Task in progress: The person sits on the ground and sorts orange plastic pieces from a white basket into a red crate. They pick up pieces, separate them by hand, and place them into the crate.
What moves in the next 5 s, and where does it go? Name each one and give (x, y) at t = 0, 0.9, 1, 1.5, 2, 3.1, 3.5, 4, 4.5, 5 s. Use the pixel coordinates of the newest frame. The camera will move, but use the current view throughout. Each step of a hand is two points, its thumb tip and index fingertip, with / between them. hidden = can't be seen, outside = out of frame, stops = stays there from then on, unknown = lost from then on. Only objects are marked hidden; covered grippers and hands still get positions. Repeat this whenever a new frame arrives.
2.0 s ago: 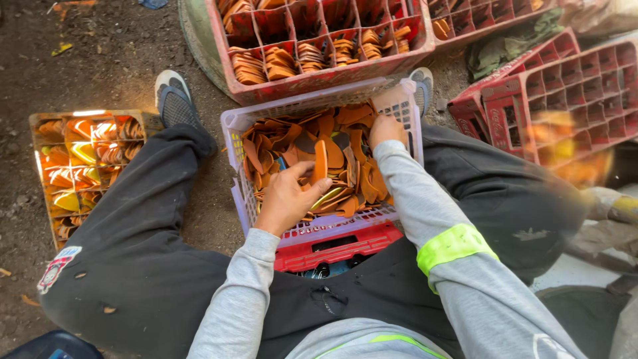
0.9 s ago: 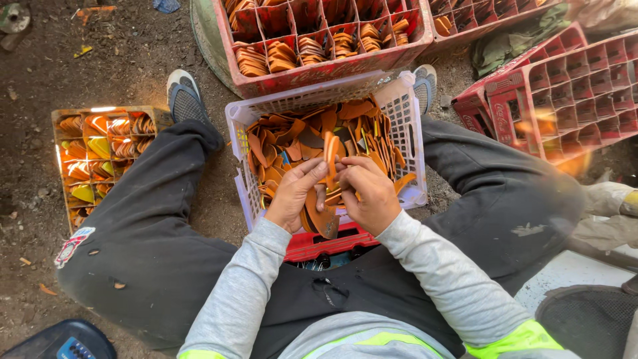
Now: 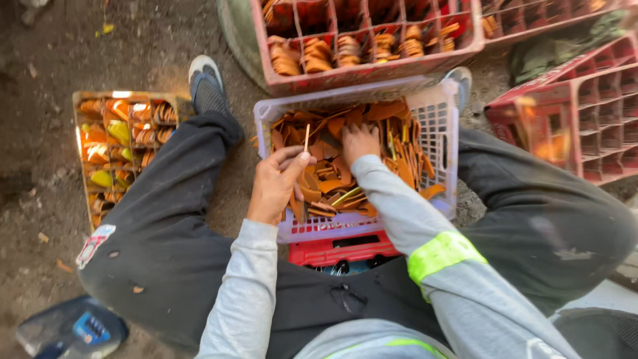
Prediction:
stack of curved orange plastic pieces: (307, 139) (357, 189) (352, 197) (340, 180) (332, 202) (346, 201) (350, 151) (274, 17) (281, 39) (279, 35)
left hand: (305, 154)/(307, 149) (350, 201)/(357, 197) (348, 209)/(354, 202) (335, 193)/(340, 178) (326, 190)/(323, 170) (321, 191)/(332, 165) (316, 151)/(318, 138) (260, 17)/(259, 20) (274, 32)/(266, 36) (356, 163)/(351, 158)
right hand: (340, 136)/(340, 120) (364, 169)/(380, 155) (360, 188)/(372, 178) (344, 216)/(358, 209) (344, 240)/(358, 230) (370, 231)/(355, 216) (402, 160)/(387, 142) (394, 124)/(395, 105) (428, 95)/(429, 80) (442, 120)/(444, 116)

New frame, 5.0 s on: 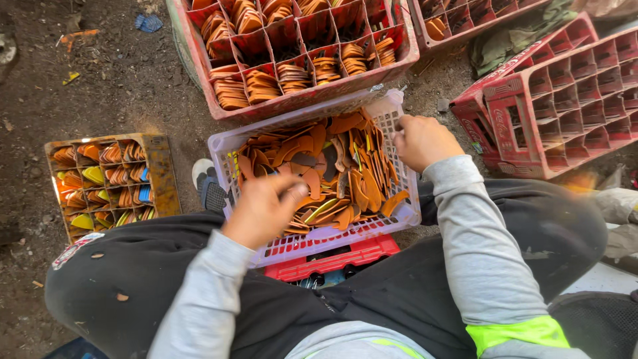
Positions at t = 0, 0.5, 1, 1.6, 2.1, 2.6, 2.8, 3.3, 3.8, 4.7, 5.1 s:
bunch of curved orange plastic pieces: hidden hidden hidden hidden hidden hidden (347, 155) (343, 178) (293, 168) (214, 146) hidden
left hand: (304, 189)/(303, 183) (326, 232)/(321, 229) (323, 252)/(325, 250) (318, 249)/(318, 248) (321, 248)/(319, 247) (319, 243)/(315, 238) (318, 223)/(312, 219) (319, 234)/(316, 216) (288, 169)/(281, 139) (209, 158)/(211, 142) (242, 162)/(234, 144)
right hand: (394, 132)/(397, 127) (375, 135)/(379, 135) (367, 116)/(372, 127) (366, 127)/(373, 125) (365, 134)/(369, 136) (372, 140)/(381, 133) (369, 153)/(361, 146) (339, 181)/(337, 184) (299, 172)/(292, 172) (288, 169)/(287, 148) (300, 188)/(298, 181)

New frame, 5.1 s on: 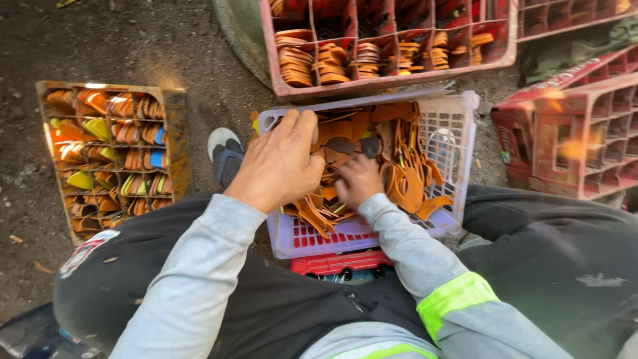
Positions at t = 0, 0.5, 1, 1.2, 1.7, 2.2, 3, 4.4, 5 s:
bunch of curved orange plastic pieces: hidden hidden hidden hidden (365, 176) (362, 189) (354, 169) (316, 169) (332, 185)
left hand: (312, 154)/(304, 132) (298, 155)/(298, 149) (295, 152)/(291, 150) (297, 154)/(291, 152) (358, 171)/(352, 165) (350, 177)/(350, 163) (333, 153)/(332, 147) (301, 147)/(317, 134) (326, 150)/(340, 149)
right hand: (339, 179)/(337, 171) (359, 144)/(370, 137) (371, 132)/(380, 128) (390, 139)/(387, 121) (398, 184)/(412, 177) (362, 224)/(375, 210) (417, 167)/(415, 165) (372, 152)/(376, 133) (384, 171)/(371, 150)

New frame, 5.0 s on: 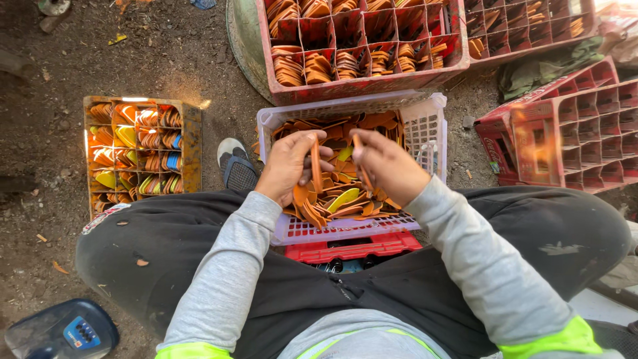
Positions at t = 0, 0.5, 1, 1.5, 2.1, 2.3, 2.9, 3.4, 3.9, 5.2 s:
bunch of curved orange plastic pieces: (316, 166) (334, 165) (340, 153) (323, 168) (312, 173) (317, 168) (334, 154) (389, 99) (283, 17) hidden
curved orange plastic pieces: (362, 163) (359, 146) (349, 151) (361, 148) (349, 176) (343, 175) (365, 160) (497, 109) (528, 108) (423, 119)
left hand: (310, 134)/(323, 136) (323, 141)/(328, 140) (320, 137)/(337, 139) (305, 134)/(315, 135) (299, 123)/(309, 126) (303, 120)/(314, 129) (323, 132)/(328, 117) (360, 97)/(363, 88) (262, 11)/(264, 5) (326, 90)/(325, 86)
right hand: (359, 152)/(351, 137) (352, 153)/(352, 150) (337, 159)/(355, 134) (355, 151)/(352, 149) (321, 202)/(335, 166) (320, 192)/(329, 172) (346, 181)/(350, 156) (474, 109)/(474, 104) (507, 99)/(511, 103) (438, 106)/(427, 108)

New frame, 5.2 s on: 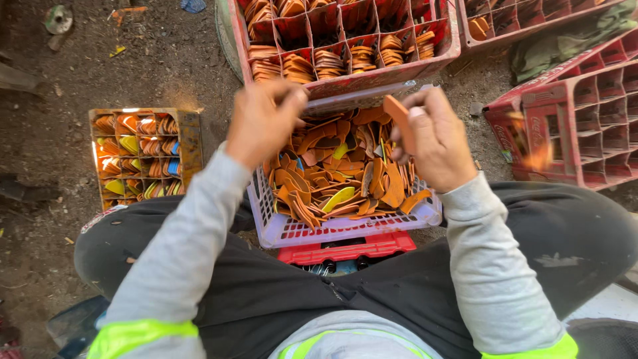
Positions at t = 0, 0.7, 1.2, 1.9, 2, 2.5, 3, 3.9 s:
curved orange plastic pieces: (400, 122) (254, 116) (248, 138) (287, 169) (309, 174) (314, 187) (326, 156) (313, 154)
left hand: (298, 96)/(299, 91) (235, 103)/(249, 91) (241, 131)/(248, 113) (291, 152)/(298, 155) (305, 160)/(317, 158) (324, 159)/(336, 163) (307, 144)/(319, 131) (291, 135)/(291, 134)
right hand: (414, 108)/(404, 110) (357, 146)/(368, 140) (354, 147)/(364, 132) (378, 136)/(383, 133) (373, 144)/(379, 141) (336, 181)/(334, 161) (343, 161)/(343, 155) (323, 184)/(316, 155)

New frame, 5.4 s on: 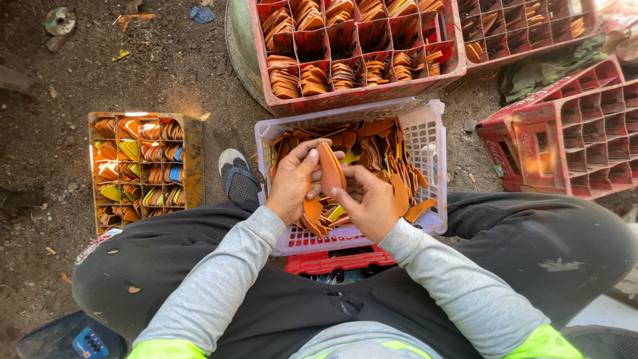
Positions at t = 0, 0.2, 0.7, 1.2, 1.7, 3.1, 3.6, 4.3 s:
curved orange plastic pieces: (331, 171) (328, 164) (335, 163) (325, 165) (329, 167) (327, 168) (327, 170) (333, 157)
left hand: (313, 150)/(328, 143) (308, 147)/(319, 143) (315, 148)/(326, 141) (312, 146)/(321, 135) (315, 149)/(329, 134) (319, 149)/(332, 138) (323, 148)/(333, 138) (330, 141)/(328, 128)
right hand: (332, 190)/(335, 173) (340, 180)/(344, 175) (338, 175)/(349, 173) (331, 193)/(337, 179) (331, 197)/(337, 186) (332, 204)/(331, 172) (333, 204)/(333, 172) (346, 162)/(339, 148)

